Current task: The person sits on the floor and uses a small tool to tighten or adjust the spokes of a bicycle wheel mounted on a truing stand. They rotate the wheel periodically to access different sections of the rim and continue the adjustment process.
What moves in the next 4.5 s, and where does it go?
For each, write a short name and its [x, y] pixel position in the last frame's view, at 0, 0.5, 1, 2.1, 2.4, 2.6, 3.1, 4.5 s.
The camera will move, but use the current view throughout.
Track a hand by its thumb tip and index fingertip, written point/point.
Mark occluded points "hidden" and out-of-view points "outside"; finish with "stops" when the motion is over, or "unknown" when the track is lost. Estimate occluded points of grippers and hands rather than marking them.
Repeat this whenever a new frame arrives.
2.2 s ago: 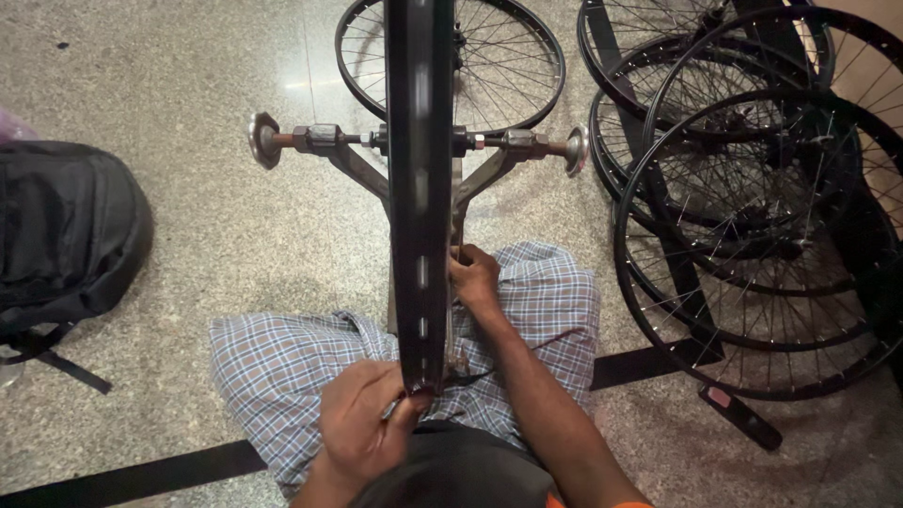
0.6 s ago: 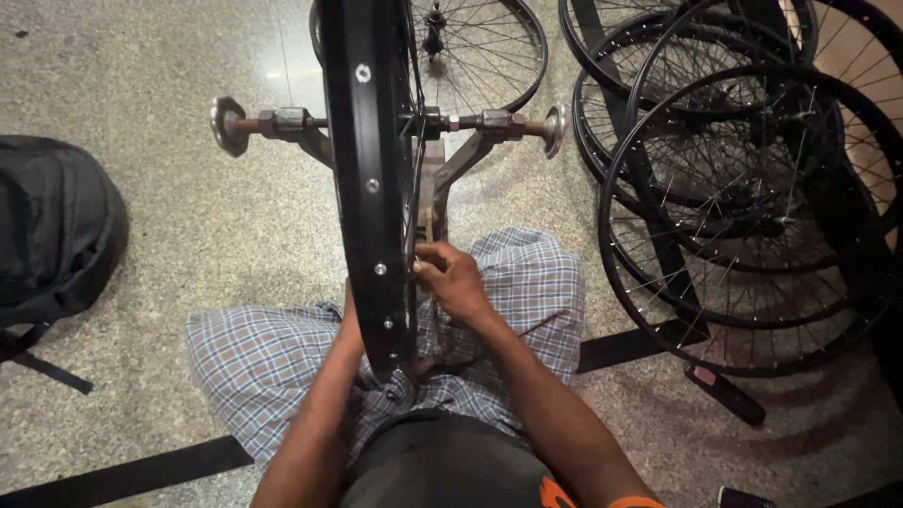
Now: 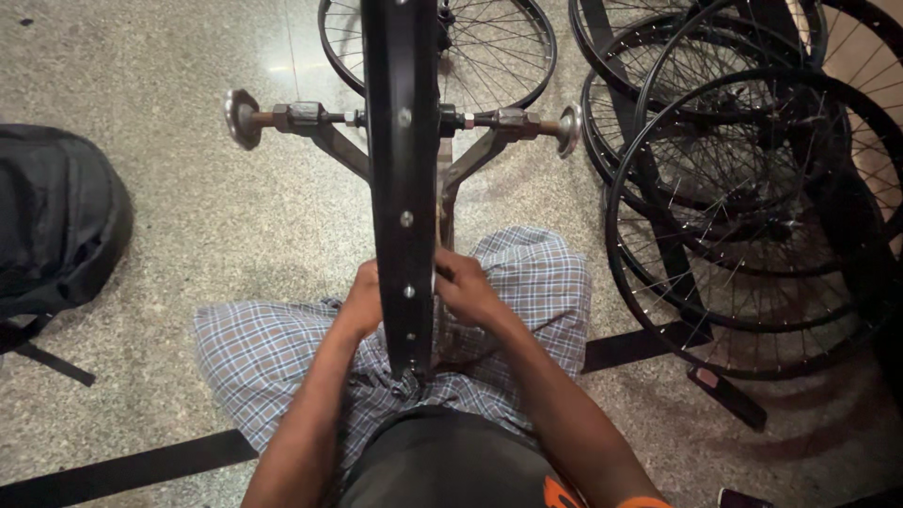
black spoked bicycle wheel: [405, 169] [397, 163] [393, 161] [382, 164] [365, 167] [374, 167] [392, 169] [382, 170]
left hand: [412, 279]/[418, 271] [410, 286]/[411, 275] [415, 295]/[419, 283] [405, 267]/[399, 252] [402, 260]/[399, 233] [401, 277]/[399, 251] [424, 283]/[420, 274] [402, 278]/[406, 278]
right hand: [423, 273]/[415, 253] [430, 285]/[421, 265] [428, 281]/[421, 277] [427, 282]/[422, 263] [429, 266]/[428, 249] [417, 273]/[413, 259] [428, 287]/[415, 271] [423, 284]/[420, 269]

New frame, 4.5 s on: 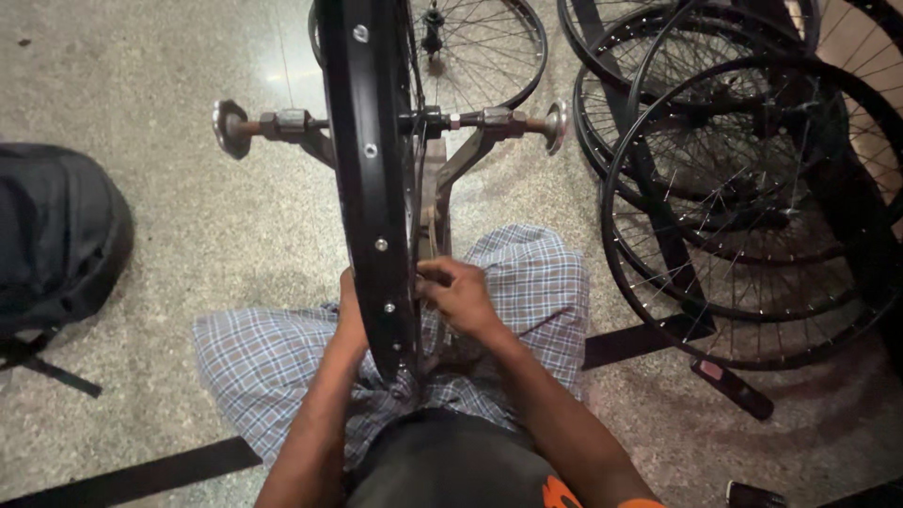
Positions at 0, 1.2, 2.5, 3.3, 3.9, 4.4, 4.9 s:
black spoked bicycle wheel: [375, 169] [390, 165] [397, 163] [397, 163] [378, 156] [408, 154] [402, 135]
small metal spoke wrench: hidden hidden [474, 242] [471, 246] [510, 381] hidden hidden
left hand: [399, 277]/[403, 277] [416, 278]/[406, 275] [382, 255]/[381, 256] [383, 245]/[377, 241] [402, 401]/[365, 301] [454, 365]/[409, 315] [244, 141]/[246, 143]
right hand: [420, 282]/[417, 268] [428, 292]/[419, 267] [483, 243]/[485, 228] [480, 248]/[480, 233] [566, 200]/[570, 188] [549, 96]/[530, 90] [536, 104]/[525, 103]

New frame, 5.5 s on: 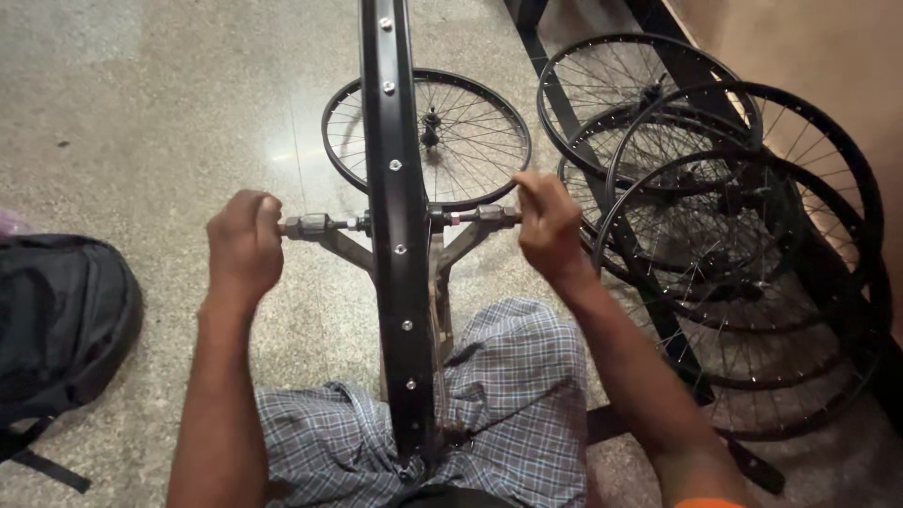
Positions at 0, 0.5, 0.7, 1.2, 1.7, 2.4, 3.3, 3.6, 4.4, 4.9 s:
black spoked bicycle wheel: [399, 229] [410, 242] [416, 239] [415, 242] [437, 229] [447, 240] [410, 235] [406, 241] [404, 242] [423, 239]
round metal screw knob: [268, 226] [274, 240] [272, 233] hidden hidden [264, 244] stops
round metal screw knob: [528, 212] [547, 230] stops
left hand: [272, 204]/[278, 210] [284, 209]/[283, 215] [293, 212]/[291, 236] [301, 213]/[296, 223] [299, 207]/[298, 211] [420, 291]/[394, 264] [402, 277]/[423, 262] [404, 280]/[416, 259] [398, 284]/[407, 260] [371, 283]/[340, 261]
right hand: [521, 187]/[516, 173] [416, 300]/[449, 246] [421, 266]/[433, 232] [437, 254]/[417, 241] [533, 226]/[543, 212] [542, 232]/[528, 211] [561, 221]/[545, 208] [553, 228]/[542, 213] [556, 242]/[546, 213] [427, 305]/[443, 258]

